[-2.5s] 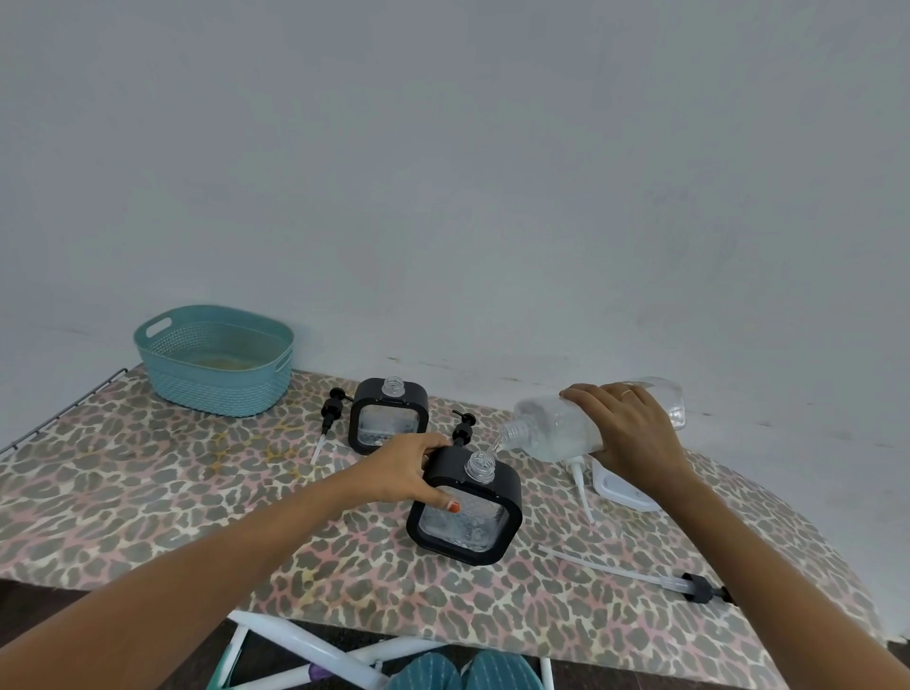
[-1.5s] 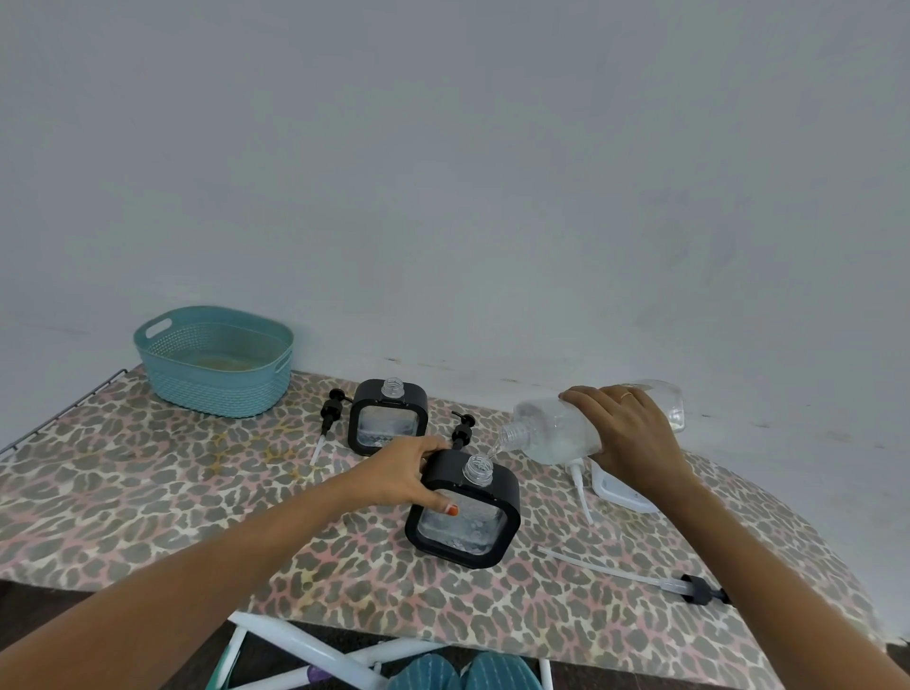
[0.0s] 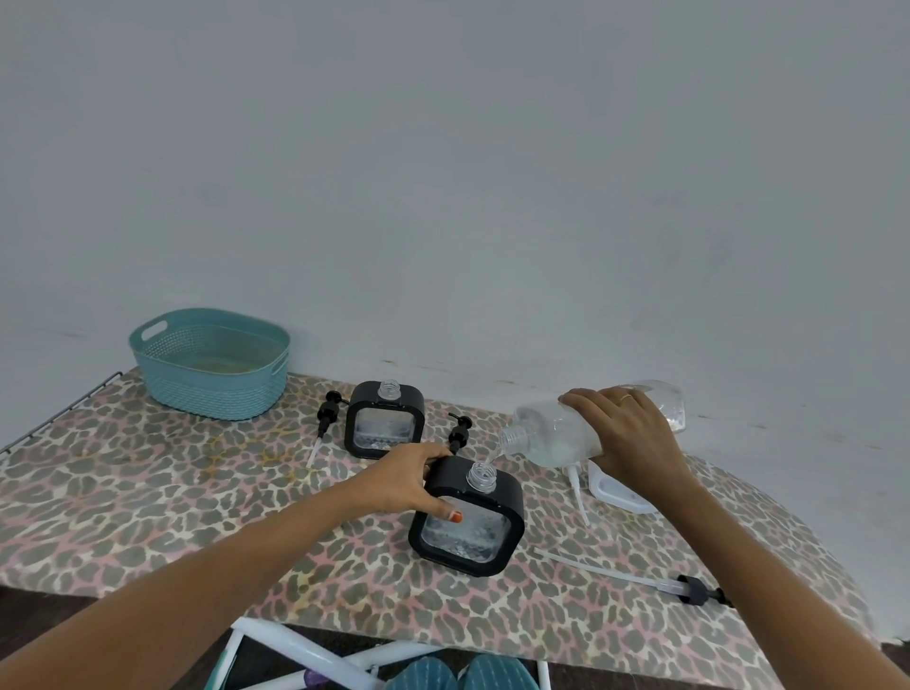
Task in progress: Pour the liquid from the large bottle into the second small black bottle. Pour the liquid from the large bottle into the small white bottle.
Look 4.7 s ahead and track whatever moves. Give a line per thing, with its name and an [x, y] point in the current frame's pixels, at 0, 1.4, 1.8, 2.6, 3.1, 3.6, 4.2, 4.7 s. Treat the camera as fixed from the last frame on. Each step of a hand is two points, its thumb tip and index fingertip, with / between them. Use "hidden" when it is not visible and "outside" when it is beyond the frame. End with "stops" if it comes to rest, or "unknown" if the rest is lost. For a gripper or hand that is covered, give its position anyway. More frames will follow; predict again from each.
large clear plastic bottle: [594, 424] [600, 449] [616, 451] [644, 464] [640, 471] [659, 475] [746, 517] [767, 528]
small black square bottle: [468, 516] [494, 502] [508, 484] [509, 449] stops
left hand: [460, 518]/[459, 467] [492, 501]/[487, 455] [507, 484]/[497, 437] [505, 450]/[498, 416] [504, 453]/[499, 415] [529, 439]/[519, 382] [620, 461]/[614, 421] [630, 474]/[621, 437]
right hand: [583, 450]/[567, 400] [567, 466]/[585, 416] [593, 469]/[624, 419] [621, 489]/[659, 442] [615, 508]/[651, 456] [635, 502]/[679, 449] [718, 542]/[771, 495] [739, 546]/[790, 515]

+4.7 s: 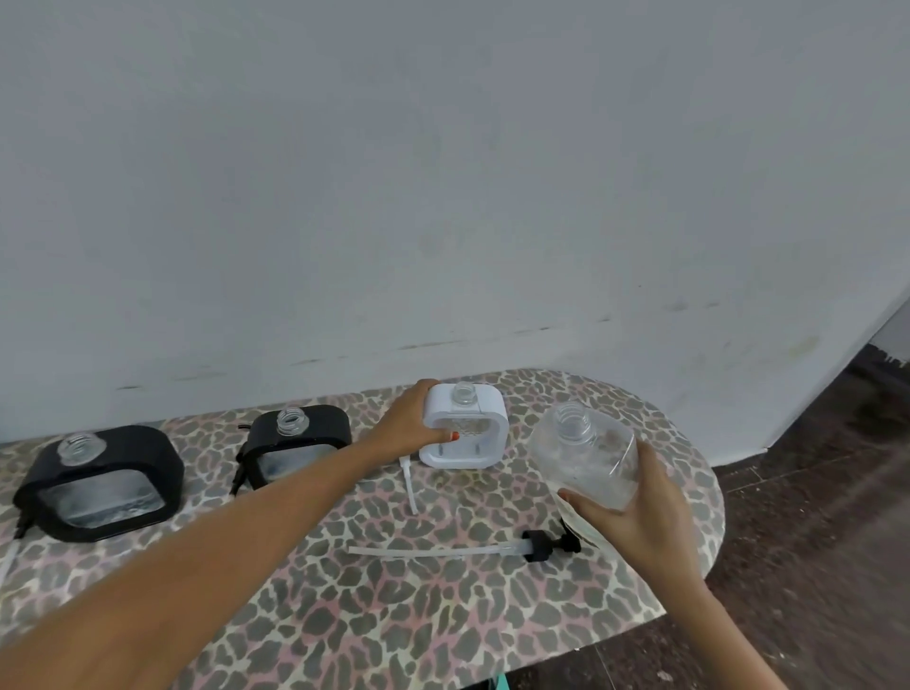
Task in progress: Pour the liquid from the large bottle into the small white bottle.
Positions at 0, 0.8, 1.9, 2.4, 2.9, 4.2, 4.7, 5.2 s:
large clear plastic bottle: [589, 464] [550, 452] [252, 490] [291, 477] [305, 466] [324, 451] [332, 442] [327, 441]
small white square bottle: [464, 425] [396, 436] [72, 647] [118, 653] [138, 650] [153, 643] stops
left hand: [457, 433]/[446, 390] [388, 441]/[372, 396] [84, 646]/[96, 549] [126, 652]/[142, 557] [145, 647]/[159, 551] [161, 638]/[173, 545] stops
right hand: [560, 497]/[612, 438] [515, 494]/[575, 422] [251, 514]/[226, 452] [288, 500]/[243, 446] [310, 474]/[259, 440] [336, 457]/[269, 429] [358, 460]/[283, 425] [359, 460]/[267, 425]

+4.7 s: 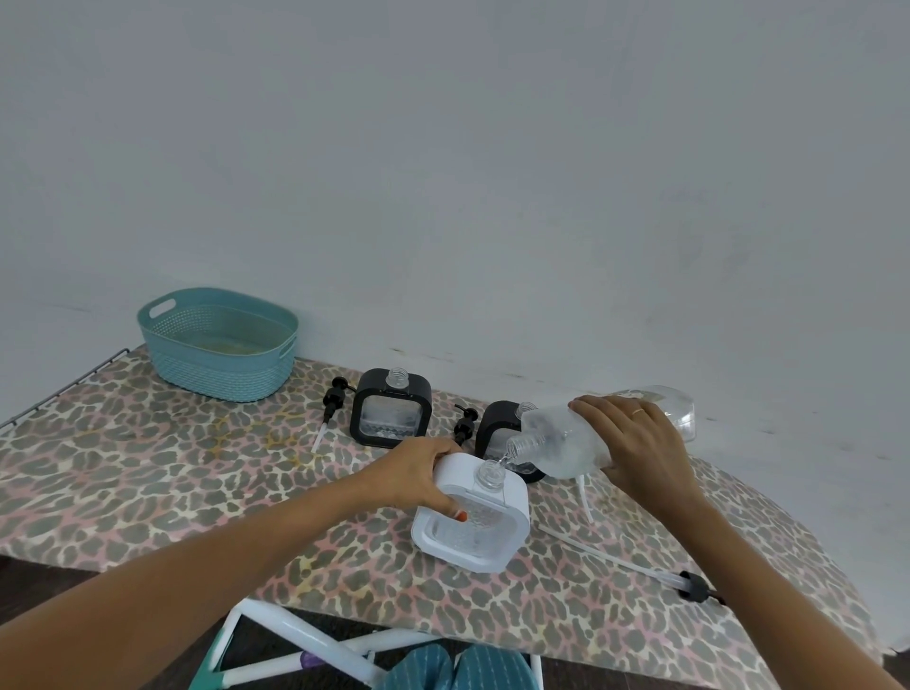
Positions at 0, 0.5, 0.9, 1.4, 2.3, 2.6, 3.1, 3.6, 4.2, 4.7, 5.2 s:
large clear plastic bottle: [600, 432] [603, 430] [606, 430] [606, 428] [613, 425] [614, 424] [616, 426] [614, 424] [616, 423] stops
right hand: [605, 454]/[578, 408] [608, 454]/[580, 403] [610, 451]/[584, 406] [609, 450]/[583, 406] [616, 444]/[590, 402] [620, 446]/[591, 402] [623, 447]/[594, 403] [621, 444]/[590, 404] [620, 439]/[589, 400] [623, 436]/[590, 395] [630, 429]/[591, 395]

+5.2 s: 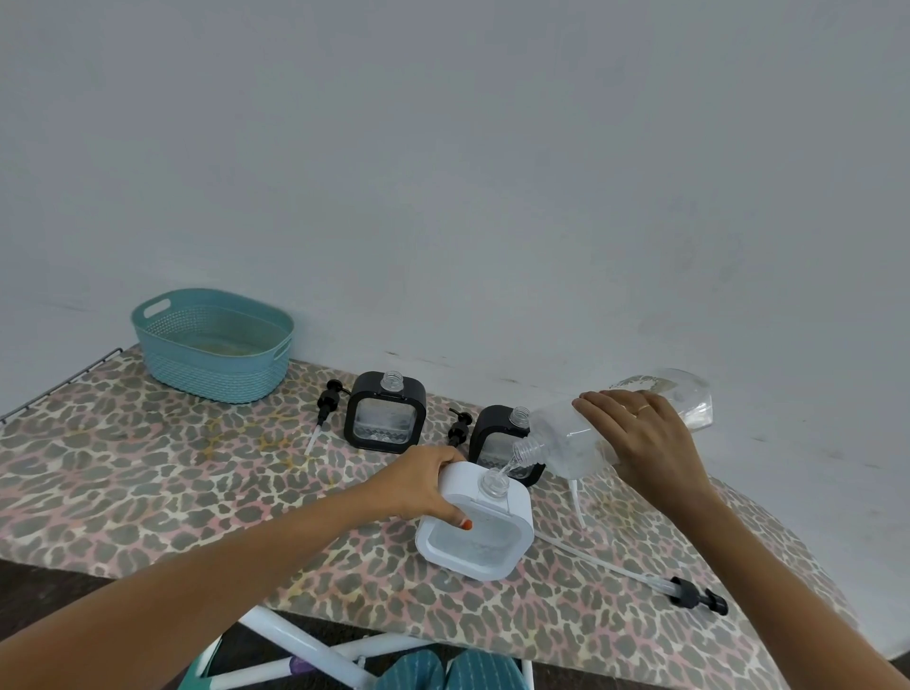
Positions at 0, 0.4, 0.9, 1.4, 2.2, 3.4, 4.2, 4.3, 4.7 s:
large clear plastic bottle: [613, 424] [610, 421] [608, 417] [608, 412] [612, 407] [627, 405] [746, 452] [749, 473] [769, 490]
small white square bottle: [475, 521] [476, 521] [478, 522] [483, 523] [490, 523] [508, 524] [596, 541] [608, 538] [631, 512]
left hand: [470, 525]/[468, 471] [470, 524]/[468, 472] [473, 525]/[468, 473] [477, 525]/[473, 472] [484, 525]/[482, 471] [503, 528]/[499, 473] [599, 540]/[585, 487] [611, 538]/[595, 488] [634, 512]/[618, 470]
right hand: [623, 434]/[584, 400] [624, 430]/[580, 399] [617, 425]/[574, 399] [611, 409]/[571, 398] [617, 409]/[570, 396] [621, 400]/[578, 396] [737, 454]/[691, 427] [740, 497]/[709, 442] [729, 506]/[779, 471]

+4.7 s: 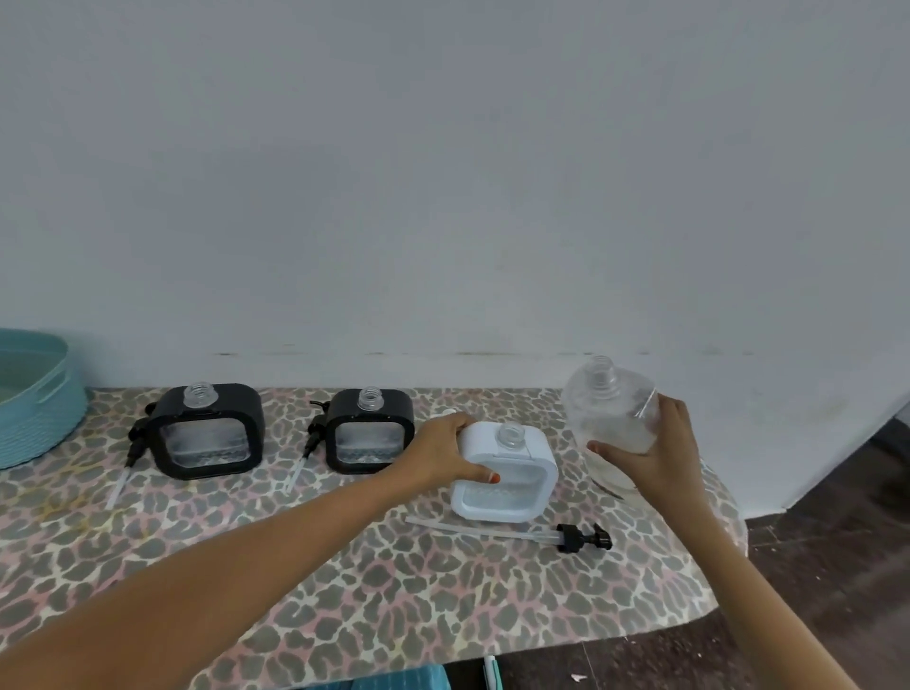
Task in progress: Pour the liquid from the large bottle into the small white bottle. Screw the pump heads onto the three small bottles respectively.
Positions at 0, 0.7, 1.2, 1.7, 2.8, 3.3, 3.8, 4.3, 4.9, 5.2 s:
large clear plastic bottle: [614, 425] [655, 439] [647, 426] [613, 397] [594, 417] stops
small white square bottle: [503, 472] [511, 434] stops
black pump head with short tube: [139, 440] [139, 440] [139, 440] [139, 440] [139, 440] [139, 440] [139, 440] [140, 410] [79, 375] [145, 323]
left hand: [498, 476]/[482, 431] [510, 437]/[493, 399] [510, 443]/[494, 384] [491, 447]/[486, 391] [372, 421]/[370, 357] [105, 480]/[89, 420] [35, 518]/[51, 475] [33, 517]/[44, 474] [29, 522]/[50, 476] [45, 509]/[60, 470]
right hand: [590, 445]/[635, 395] [622, 446]/[670, 412] [627, 425]/[669, 399] [603, 401]/[628, 373] [466, 376]/[467, 356] [186, 414]/[191, 395] [68, 467]/[80, 445] [143, 425]/[153, 417] [69, 377]/[96, 353] [129, 322]/[162, 290]

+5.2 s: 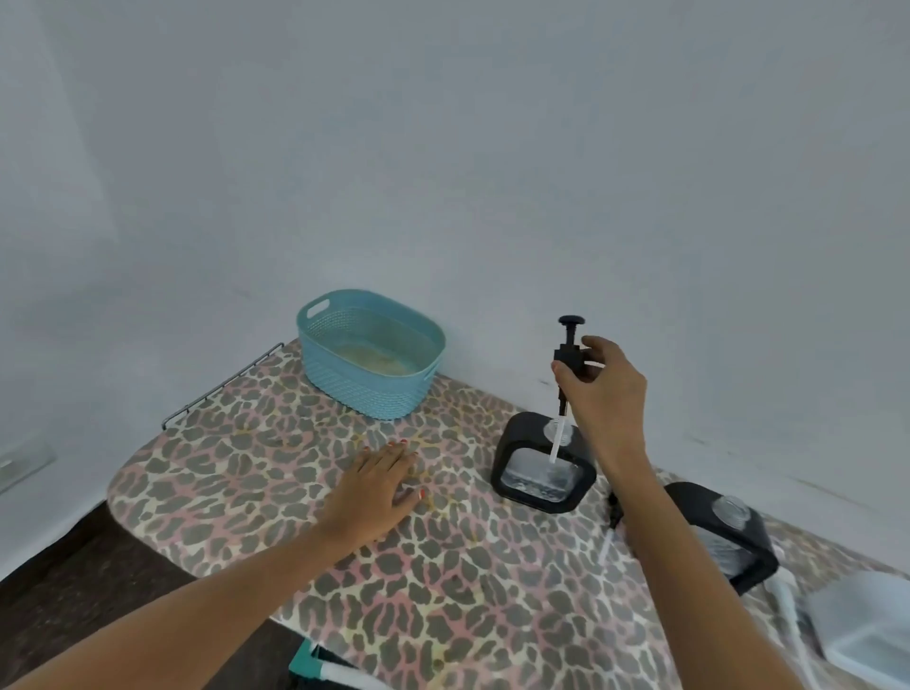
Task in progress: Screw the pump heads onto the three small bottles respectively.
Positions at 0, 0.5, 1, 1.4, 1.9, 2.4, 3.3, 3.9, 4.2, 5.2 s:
black pump head with short tube: [569, 360] [643, 351] [589, 383] [574, 392] [563, 418] stops
left hand: [427, 484]/[419, 443] [561, 444]/[547, 395] [560, 452]/[554, 411] stops
right hand: [561, 356]/[585, 332] [632, 354]/[648, 334] [578, 394]/[593, 366] [562, 400]/[579, 378] [541, 431]/[569, 412] [544, 432]/[571, 406] [554, 429]/[564, 411] [549, 428]/[557, 417] [549, 428]/[557, 419] [597, 427]/[605, 420]

